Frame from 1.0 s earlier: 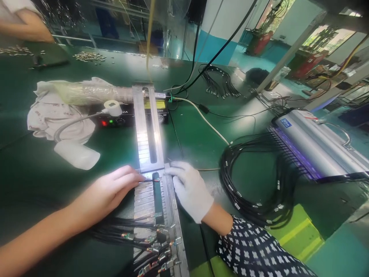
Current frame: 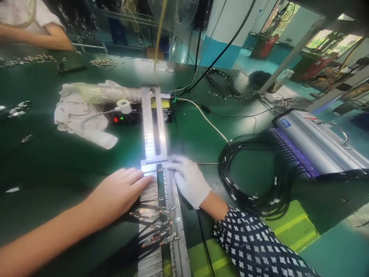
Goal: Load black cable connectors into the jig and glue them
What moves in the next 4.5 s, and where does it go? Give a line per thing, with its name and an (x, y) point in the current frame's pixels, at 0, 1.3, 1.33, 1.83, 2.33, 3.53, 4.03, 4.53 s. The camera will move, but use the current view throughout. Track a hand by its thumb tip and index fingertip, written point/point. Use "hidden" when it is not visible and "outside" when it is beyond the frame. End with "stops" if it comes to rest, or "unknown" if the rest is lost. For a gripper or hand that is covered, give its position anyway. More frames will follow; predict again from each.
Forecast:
black cable with metal connector: hidden hidden hidden (140, 188) (150, 177) (147, 179) stops
left hand: (141, 184)/(151, 183) (128, 183)/(146, 177) (128, 183)/(146, 178) (119, 186)/(122, 190) (137, 178)/(148, 179) (134, 189)/(149, 181) (53, 206)/(84, 210) unknown
right hand: (176, 172)/(161, 167) (175, 172)/(160, 171) (175, 173)/(160, 171) stops

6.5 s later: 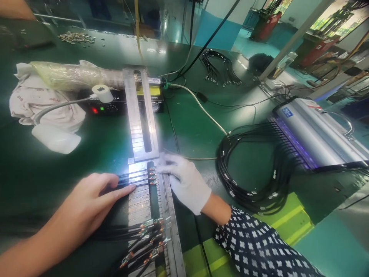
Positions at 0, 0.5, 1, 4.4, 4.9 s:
left hand: (111, 196)/(134, 187) (115, 199)/(134, 188) (127, 187)/(152, 180) unknown
right hand: (168, 173)/(154, 172) (165, 179)/(150, 176) (168, 189)/(153, 182) (175, 179)/(165, 179) (177, 183)/(160, 184)

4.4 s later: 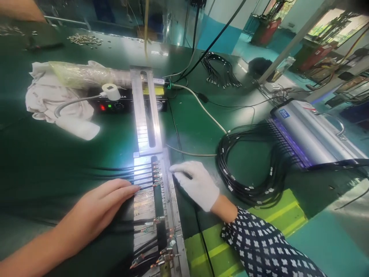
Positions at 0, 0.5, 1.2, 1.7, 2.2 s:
black cable with metal connector: hidden hidden hidden (139, 223) (145, 203)
right hand: (177, 173)/(167, 173) (179, 176)/(163, 176) (172, 180)/(160, 180) stops

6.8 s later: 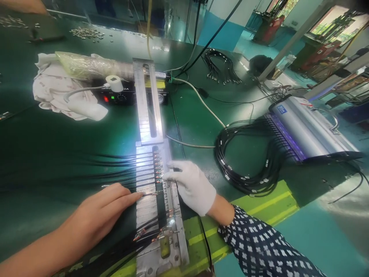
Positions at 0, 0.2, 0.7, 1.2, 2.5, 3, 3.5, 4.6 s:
black cable with metal connector: (145, 194) (146, 189) hidden hidden (145, 178) stops
black cable with metal connector: hidden hidden hidden hidden hidden hidden (133, 186) (146, 181)
bunch of black cables: (121, 250) (121, 250) (121, 250) (121, 250) hidden (117, 229) stops
left hand: (119, 204)/(140, 199) (125, 197)/(144, 192) unknown
right hand: (176, 178)/(162, 179) (175, 179)/(162, 179) (177, 179)/(162, 179) (176, 172)/(164, 168) (168, 173)/(163, 173) (167, 173)/(161, 171) (180, 163)/(176, 154) (175, 175)/(163, 172)

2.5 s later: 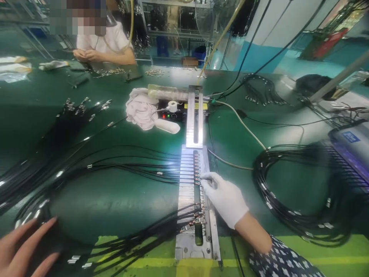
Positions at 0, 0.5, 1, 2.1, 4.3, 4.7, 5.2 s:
black cable with metal connector: hidden hidden (176, 185) (187, 184) stops
black cable with metal connector: hidden hidden hidden hidden hidden (179, 206) (187, 190)
right hand: (204, 182)/(199, 181) (204, 181)/(198, 179) (218, 174)/(214, 165) (211, 186)/(201, 180) (208, 186)/(199, 184) stops

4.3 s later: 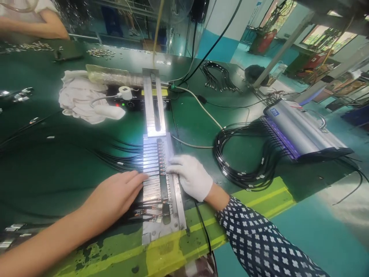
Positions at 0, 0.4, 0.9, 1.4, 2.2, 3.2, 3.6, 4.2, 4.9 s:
black cable with metal connector: hidden (143, 199) (151, 181) stops
black cable with metal connector: hidden hidden hidden hidden hidden hidden hidden (143, 209) (152, 190)
left hand: (141, 184)/(148, 182) (133, 194)/(130, 204) (139, 183)/(139, 186) unknown
right hand: (173, 172)/(164, 173) (175, 170)/(166, 172) (175, 170)/(166, 172) (176, 169)/(167, 172) (178, 172)/(167, 174) (177, 172)/(166, 175) (178, 173)/(166, 173) (181, 177)/(167, 177) (179, 178)/(167, 177)

